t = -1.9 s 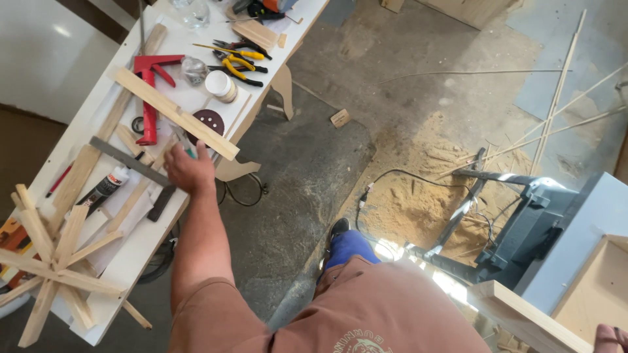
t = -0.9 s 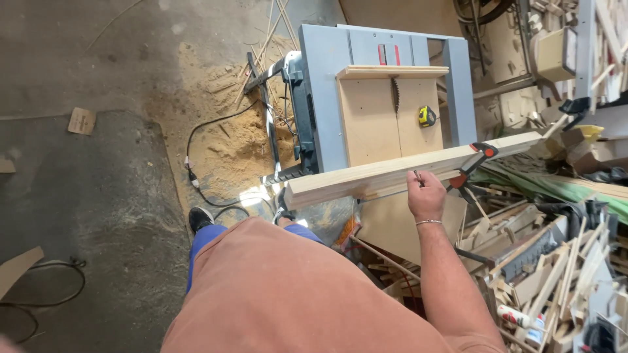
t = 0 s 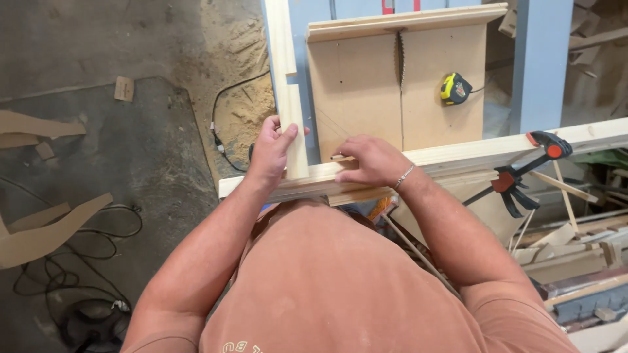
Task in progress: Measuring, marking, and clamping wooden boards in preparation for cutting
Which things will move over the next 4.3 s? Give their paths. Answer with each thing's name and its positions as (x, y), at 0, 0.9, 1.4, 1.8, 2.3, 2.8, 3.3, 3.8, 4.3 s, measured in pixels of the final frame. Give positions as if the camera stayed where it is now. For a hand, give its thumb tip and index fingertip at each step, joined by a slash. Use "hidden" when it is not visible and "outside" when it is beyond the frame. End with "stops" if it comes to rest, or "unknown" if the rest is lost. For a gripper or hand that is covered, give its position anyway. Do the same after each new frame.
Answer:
short notched wooden board: (284, 78) (296, 79) (301, 80) (303, 82) (300, 79) (299, 79) (301, 80) (306, 72) (344, 97)
pencil: (338, 156) (352, 162) (347, 167) (347, 167) (347, 165) (348, 161) (345, 155) hidden hidden
left hand: (296, 125)/(289, 119) (305, 133)/(300, 123) (308, 135)/(303, 131) (311, 135)/(306, 135) (311, 139)/(305, 132) (313, 146)/(316, 142) (310, 147)/(316, 142) (324, 144)/(325, 134) (297, 111)/(298, 101)
right hand: (332, 179)/(339, 160) (352, 187)/(359, 161) (354, 181)/(357, 163) (356, 179)/(357, 162) (357, 181)/(357, 161) (355, 179)/(356, 158) (342, 175)/(350, 153) (326, 143)/(330, 126) (360, 171)/(375, 157)

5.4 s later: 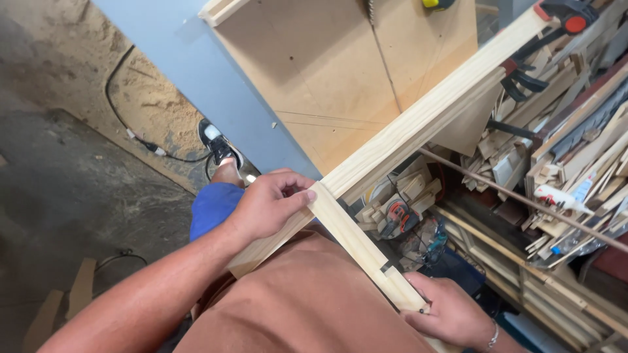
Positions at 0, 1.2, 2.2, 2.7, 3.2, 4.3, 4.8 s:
short notched wooden board: (373, 260) (364, 247) (365, 244) (362, 242) (371, 249) (377, 218) (263, 108)
left hand: (313, 193)/(316, 194) (321, 198)/(311, 181) (321, 198)/(311, 180) (319, 195)/(311, 179) (306, 208)/(288, 198) (298, 221)/(290, 200) (280, 195)/(286, 170)
right hand: (397, 313)/(400, 295) (404, 308)/(396, 305) (407, 307)/(398, 306) (403, 303)/(387, 300) (401, 305)/(392, 299) (398, 273)/(388, 255) (294, 185)/(305, 174)

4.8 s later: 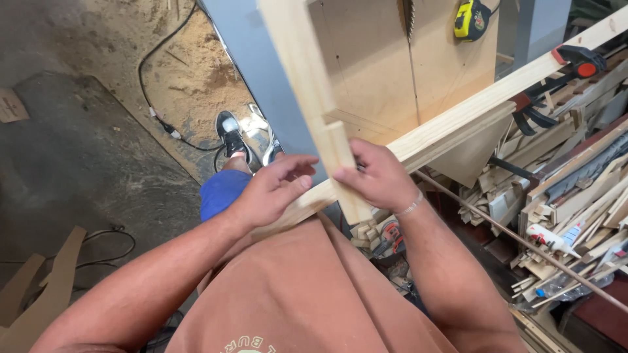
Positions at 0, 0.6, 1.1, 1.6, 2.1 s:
short notched wooden board: (316, 98) (463, 87) outside outside outside
stack of long pine boards: (461, 116) (499, 104) (510, 96) (492, 95) (507, 97)
black and orange bar clamp: (552, 84) (552, 84) (552, 84) (553, 90) (562, 97)
left hand: (312, 179)/(317, 160) (318, 222)/(310, 183) (324, 218)/(306, 183) (309, 223)/(285, 220) (308, 216)/(284, 206)
right hand: (331, 169)/(339, 162) (454, 156)/(457, 152) (441, 37)/(440, 35) (576, 87)/(568, 87) (593, 84)/(578, 95)

